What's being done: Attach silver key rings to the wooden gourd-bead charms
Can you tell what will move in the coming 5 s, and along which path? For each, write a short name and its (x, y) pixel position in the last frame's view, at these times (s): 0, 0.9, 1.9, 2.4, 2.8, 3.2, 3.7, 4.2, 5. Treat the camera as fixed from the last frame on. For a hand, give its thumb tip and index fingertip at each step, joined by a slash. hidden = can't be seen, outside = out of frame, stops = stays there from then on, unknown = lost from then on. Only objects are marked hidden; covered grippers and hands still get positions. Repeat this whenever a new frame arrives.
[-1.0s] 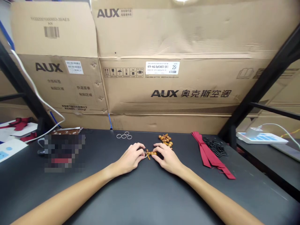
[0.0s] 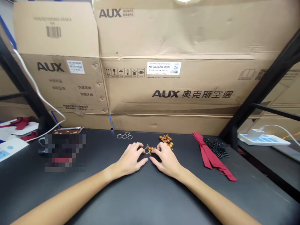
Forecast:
wooden gourd-bead charm: (152, 150) (155, 133) stops
wooden gourd-bead charm: (171, 145) (171, 145) (165, 143) (163, 149) (158, 153) (155, 155) (153, 157) stops
silver key ring: (147, 151) (153, 135) stops
silver key ring: (130, 137) (130, 137) (141, 144) (141, 145) (141, 150) (143, 152) (146, 156) stops
left hand: (147, 159)/(146, 154) (147, 159)/(144, 147) (142, 153)/(143, 146) (142, 153)/(143, 148) (140, 150)/(139, 155) (143, 152)/(142, 157) (146, 155)/(145, 161) stops
right hand: (152, 157)/(152, 154) (150, 162)/(149, 149) (160, 148)/(158, 147) (163, 150)/(162, 152) (158, 152)/(157, 155) (155, 154)/(156, 157) (153, 156)/(153, 158) stops

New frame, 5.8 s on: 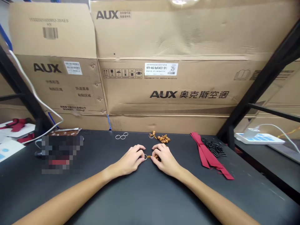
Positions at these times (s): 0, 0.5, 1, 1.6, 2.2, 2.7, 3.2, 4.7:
wooden gourd-bead charm: (155, 157) (154, 157) (154, 159) (155, 157) (153, 147) (151, 138) stops
wooden gourd-bead charm: hidden hidden hidden hidden hidden (165, 142) (165, 142) (161, 148)
silver key ring: (145, 157) (145, 157) (144, 158) (144, 157) (152, 153) (147, 133) stops
silver key ring: (123, 137) (123, 137) (123, 137) (123, 137) (123, 137) (123, 137) (123, 137) (144, 150)
left hand: (144, 158)/(144, 161) (144, 159)/(144, 161) (145, 161)/(143, 160) (145, 161)/(142, 161) (144, 158)/(142, 150) (145, 160)/(143, 148) (145, 161)/(144, 148) (142, 158)/(147, 153)
right hand: (152, 157)/(153, 158) (153, 155)/(153, 157) (151, 158)/(152, 161) (152, 158)/(152, 157) (151, 156)/(154, 156) (149, 160)/(148, 148) (149, 160)/(149, 148) (164, 150)/(159, 146)

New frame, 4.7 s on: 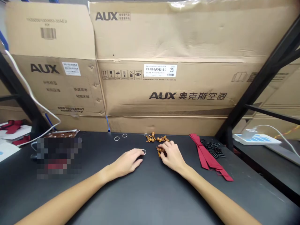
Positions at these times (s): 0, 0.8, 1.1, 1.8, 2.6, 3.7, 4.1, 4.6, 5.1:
wooden gourd-bead charm: (160, 150) (154, 157) (153, 158) (149, 159) (150, 160) (153, 162) stops
silver key ring: (143, 152) (143, 157) stops
left hand: (141, 160)/(146, 155) (144, 161)/(143, 161) (143, 159)/(144, 162) (144, 157)/(143, 164) (144, 157)/(144, 164) (145, 162)/(143, 163) stops
right hand: (163, 151)/(158, 148) (153, 157)/(152, 157) (152, 158)/(152, 160) (150, 157)/(150, 161) (150, 158)/(150, 160) (151, 161)/(150, 162) stops

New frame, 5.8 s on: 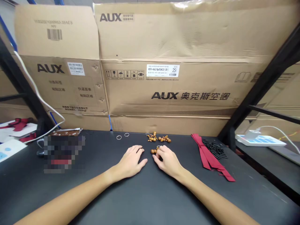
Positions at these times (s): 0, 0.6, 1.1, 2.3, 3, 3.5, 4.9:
wooden gourd-bead charm: (154, 151) (151, 142) stops
wooden gourd-bead charm: (162, 139) (162, 139) (162, 139) (162, 140) (163, 145) (153, 155) (151, 158)
silver key ring: (127, 134) (127, 134) (127, 134) (145, 150) (146, 150) (145, 156) (147, 157)
left hand: (146, 160)/(146, 152) (146, 161)/(146, 149) (146, 161)/(146, 149) (147, 162)/(148, 153) (145, 158)/(147, 152) (144, 156)/(143, 160) (147, 154)/(145, 161)
right hand: (155, 154)/(156, 158) (151, 163)/(149, 149) (151, 163)/(149, 149) (166, 145)/(163, 143) (162, 147)/(162, 150) (154, 156)/(154, 159) (151, 157)/(151, 159)

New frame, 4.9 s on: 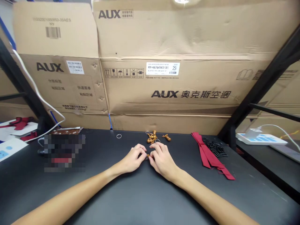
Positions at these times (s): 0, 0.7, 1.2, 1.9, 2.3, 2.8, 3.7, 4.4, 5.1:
wooden gourd-bead charm: (151, 156) (151, 157) (153, 158) (156, 158) (155, 158) (155, 156) (154, 155) (156, 144) (157, 142)
silver key ring: (147, 156) (147, 156) (148, 156) (148, 157) (147, 156) (146, 156) (146, 156) (148, 144) (149, 144)
left hand: (146, 152)/(145, 159) (148, 157)/(147, 162) (147, 157)/(146, 162) (146, 159)/(146, 161) (145, 157)/(145, 160) (145, 158)/(145, 161) (145, 157)/(145, 160) (146, 159)/(144, 147) (144, 164)/(145, 147)
right hand: (151, 156)/(150, 158) (151, 156)/(150, 157) (151, 157)/(151, 158) (153, 157)/(154, 159) (151, 158)/(151, 159) (153, 155)/(153, 157) (153, 153)/(153, 156) (153, 156)/(153, 151) (153, 168)/(150, 151)

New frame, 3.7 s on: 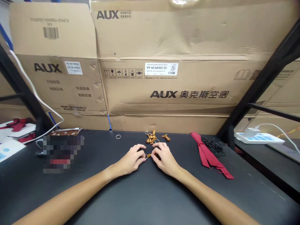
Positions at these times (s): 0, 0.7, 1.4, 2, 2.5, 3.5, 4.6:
wooden gourd-bead charm: (154, 156) (156, 144) stops
wooden gourd-bead charm: (167, 137) (167, 137) (167, 137) (167, 137) (167, 137) (167, 137) (168, 151)
silver key ring: (145, 157) (148, 144) stops
silver key ring: (118, 137) (118, 137) (118, 137) (118, 137) (118, 137) (118, 137) (143, 153)
left hand: (144, 158)/(144, 161) (145, 159)/(144, 148) (144, 164)/(144, 147) (151, 184)/(155, 159) (150, 169)/(149, 150) (143, 157)/(142, 146) (142, 155)/(143, 155)
right hand: (153, 154)/(153, 157) (152, 156)/(152, 151) (153, 168)/(149, 151) unknown

